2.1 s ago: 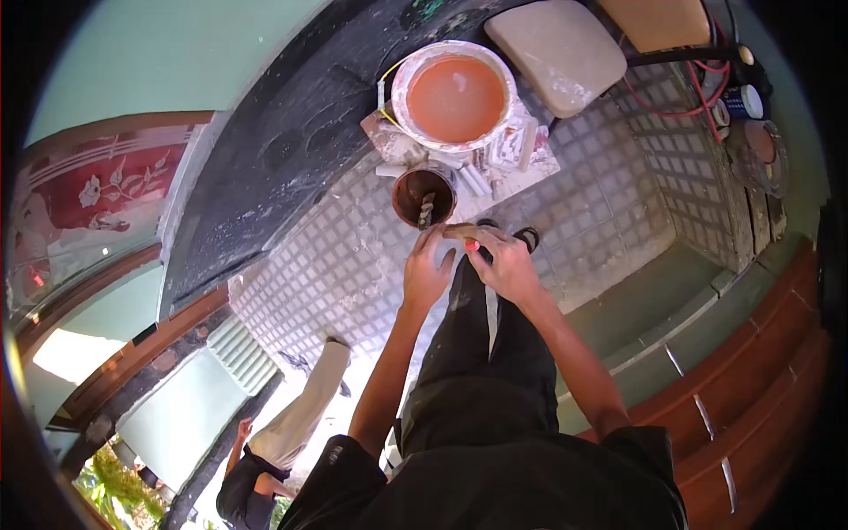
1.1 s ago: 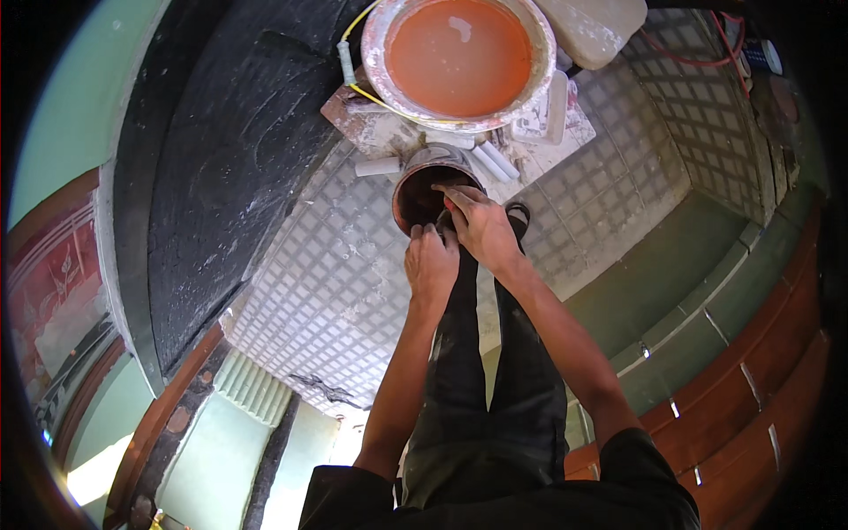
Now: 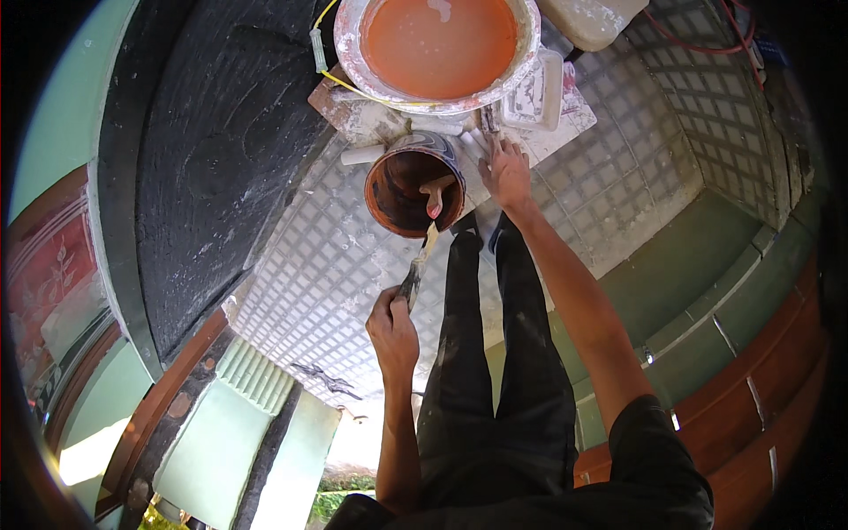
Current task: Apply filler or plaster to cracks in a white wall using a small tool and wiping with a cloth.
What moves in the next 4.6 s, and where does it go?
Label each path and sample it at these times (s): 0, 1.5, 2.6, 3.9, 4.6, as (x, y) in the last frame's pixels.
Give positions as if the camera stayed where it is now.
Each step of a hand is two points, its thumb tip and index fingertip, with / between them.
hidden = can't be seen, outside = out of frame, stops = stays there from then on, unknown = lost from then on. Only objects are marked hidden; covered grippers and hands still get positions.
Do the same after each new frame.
yellow paintbrush with black handle: (417, 265) (289, 400) (367, 436) (408, 449) (435, 471)
pair of white foam rollers: (478, 148) (325, 406) (280, 318) (294, 406) (376, 469)
left hand: (394, 298)/(399, 294) (304, 417)/(327, 411) (376, 436)/(376, 429) (411, 449)/(407, 442) (435, 470)/(430, 467)
right hand: (484, 162)/(488, 134) (327, 411)/(317, 392) (285, 322)/(286, 316) (299, 407)/(298, 403) (378, 468)/(378, 464)

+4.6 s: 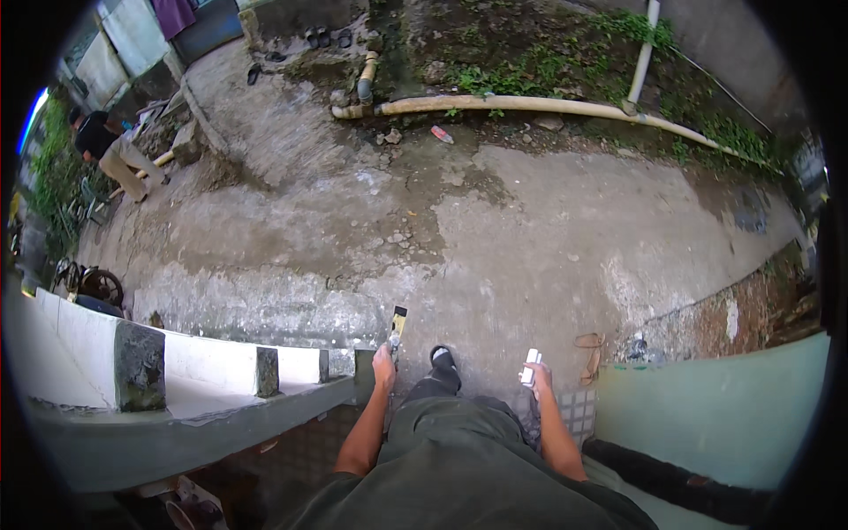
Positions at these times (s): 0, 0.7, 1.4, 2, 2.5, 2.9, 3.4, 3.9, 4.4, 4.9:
yellow paintbrush with black handle: (395, 337) (344, 215) (247, 236) (189, 282) (173, 284) (156, 301) (135, 326) (134, 319) (138, 307) (133, 325)
pair of white foam rollers: (531, 367) (371, 219) (268, 235) (221, 254) (182, 272) (170, 287) (166, 311) (159, 320) (157, 313) (168, 316)
left hand: (383, 347)/(390, 354) (344, 231)/(355, 230) (255, 246)/(255, 239) (199, 274)/(195, 281) (182, 271)/(181, 280) (170, 290)/(167, 300) (160, 308)/(173, 330) (160, 321)/(160, 326) (159, 308)/(159, 317) (169, 310)/(172, 322)
right hand: (525, 368)/(526, 366) (366, 220)/(365, 221) (261, 234)/(254, 246) (188, 252)/(181, 267) (175, 263)/(174, 278) (154, 285)/(158, 300) (129, 315)/(136, 325) (132, 309)/(131, 320) (134, 300)/(134, 307) (122, 316)/(135, 328)

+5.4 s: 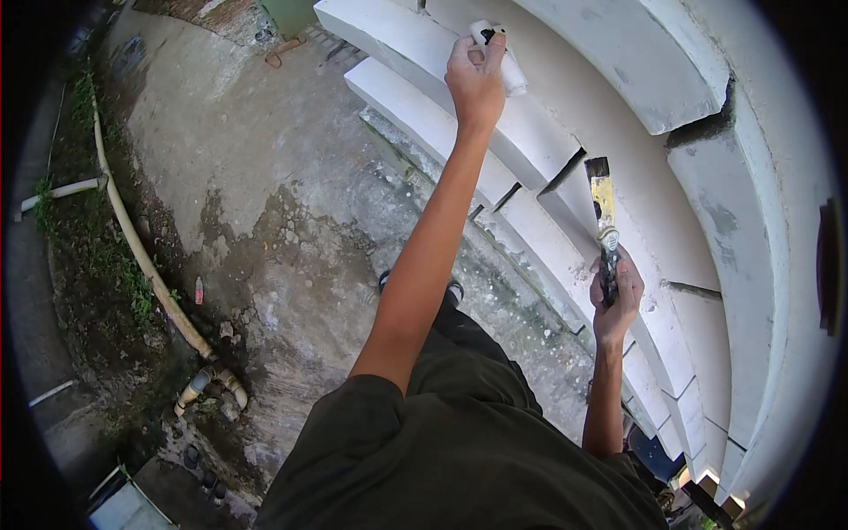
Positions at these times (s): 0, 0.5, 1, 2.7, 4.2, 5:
yellow paintbrush with black handle: (607, 235) (607, 241) (607, 247) (613, 209) (622, 216) (619, 217)
pair of white foam rollers: (500, 58) (503, 66) (521, 91) (475, 55) (441, 27) (467, 39)
left hand: (496, 38)/(490, 47) (527, 98)/(466, 34) (539, 118)/(492, 59) (504, 80)/(453, 37) (467, 44)/(416, 13) (492, 61)/(441, 23)

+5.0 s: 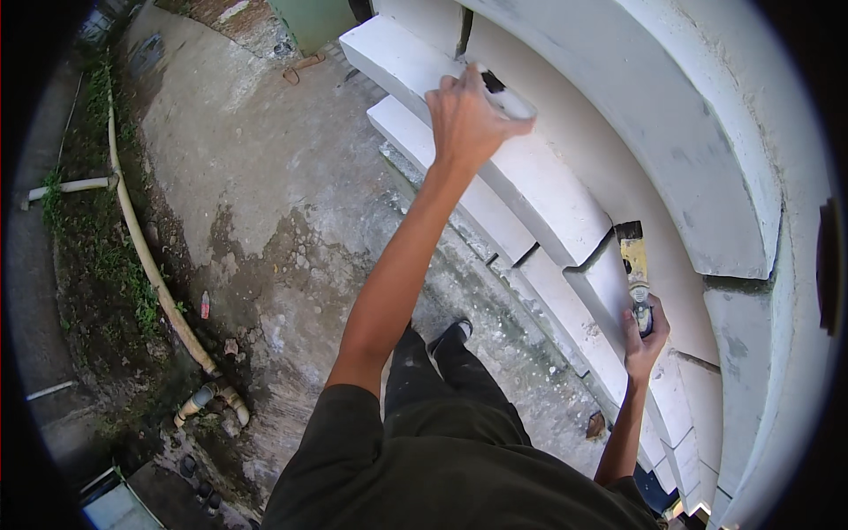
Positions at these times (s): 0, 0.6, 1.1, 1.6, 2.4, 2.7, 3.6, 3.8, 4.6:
yellow paintbrush with black handle: (637, 288) (605, 265) (344, 247) (291, 187) (347, 56) (383, 37) (543, 63) (584, 85) (683, 172)
pair of white foam rollers: (504, 94) (482, 152) (318, 267) (273, 201) (325, 49) (365, 24) (541, 40) (585, 59) (684, 150)
left hand: (529, 122)/(476, 73) (510, 186)/(448, 125) (333, 283)/(297, 258) (282, 214)/(257, 190) (316, 61)/(324, 41) (355, 32)/(376, 13) (526, 34)/(555, 41) (571, 51)/(598, 65) (679, 148)/(688, 150)
right hand: (627, 311)/(636, 299) (580, 295)/(592, 288) (336, 260)/(338, 261) (286, 197)/(287, 202) (334, 57)/(335, 59) (371, 34)/(372, 36) (536, 50)/(536, 55) (579, 71)/(578, 76) (680, 160)/(678, 162)

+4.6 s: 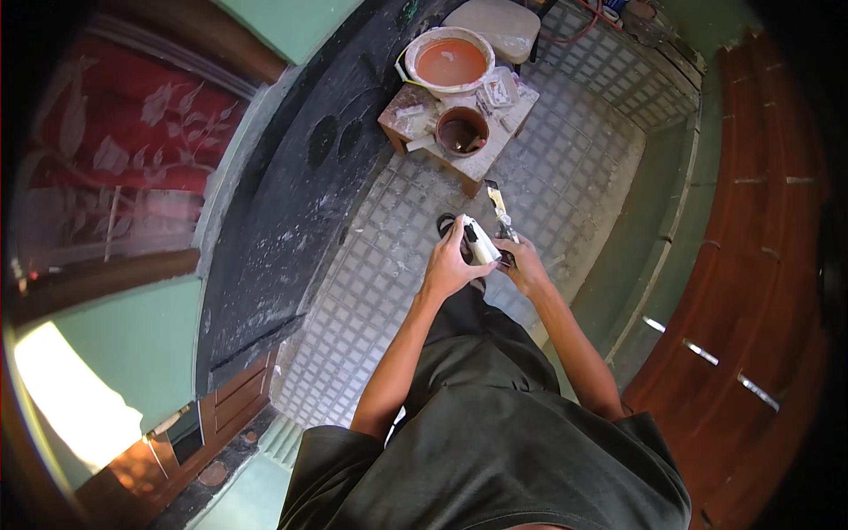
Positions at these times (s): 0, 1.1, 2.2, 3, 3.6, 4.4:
yellow paintbrush with black handle: (504, 219) (471, 139) stops
pair of white foam rollers: (480, 241) (508, 163) (500, 142) hidden hidden hidden
paint-stained roller sleeve: (411, 111) (411, 111) (411, 111) (406, 125) (401, 237) (385, 280)
small dark flat scraper: hidden (504, 114) (508, 137) (454, 188) (411, 237) (400, 277)
left hand: (492, 266)/(462, 216) (524, 178)/(484, 149) (423, 184)/(419, 194) (409, 126)/(408, 136) (399, 246)/(414, 247) (390, 292)/(397, 284)
right hand: (496, 241)/(495, 237) (521, 155)/(519, 157) (505, 150)/(506, 143) (450, 190)/(446, 185) (403, 232)/(405, 240) (390, 270)/(388, 276)

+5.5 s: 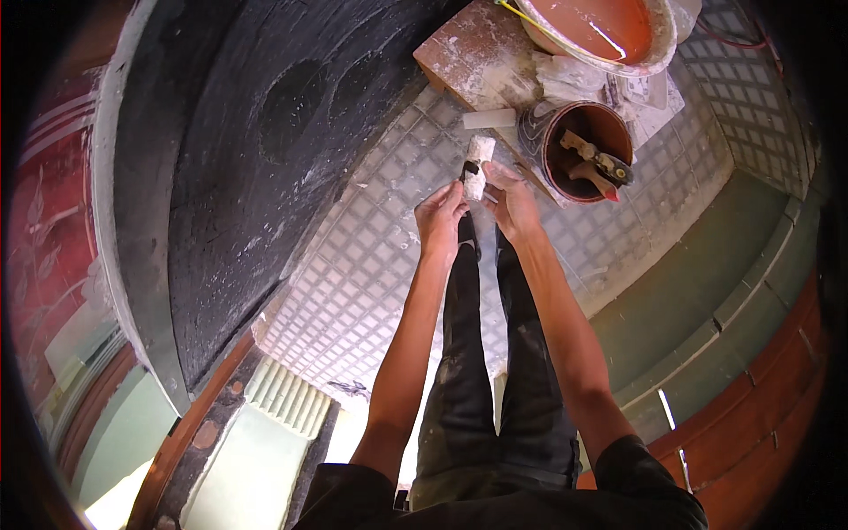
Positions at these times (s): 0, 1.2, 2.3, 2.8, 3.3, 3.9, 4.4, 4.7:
paint-stained roller sleeve: (477, 168) (475, 74) hidden hidden hidden hidden hidden hidden
single white foam roller: (489, 119) (473, 170) (343, 464) (354, 494) (401, 499) (459, 515) (509, 525) (542, 522)
left hand: (456, 187)/(459, 181) (459, 183)/(467, 209) (351, 442)/(355, 431) (360, 480)/(360, 478) (404, 491)/(410, 485) (466, 511)/(469, 508) (515, 522)/(517, 517) (549, 518)/(550, 514)
right hand: (487, 167)/(480, 163) (475, 173)/(468, 185) (343, 475)/(337, 470) (348, 491)/(347, 492) (399, 502)/(402, 500) (458, 509)/(459, 506) (508, 521)/(509, 518) (542, 520)/(546, 515)

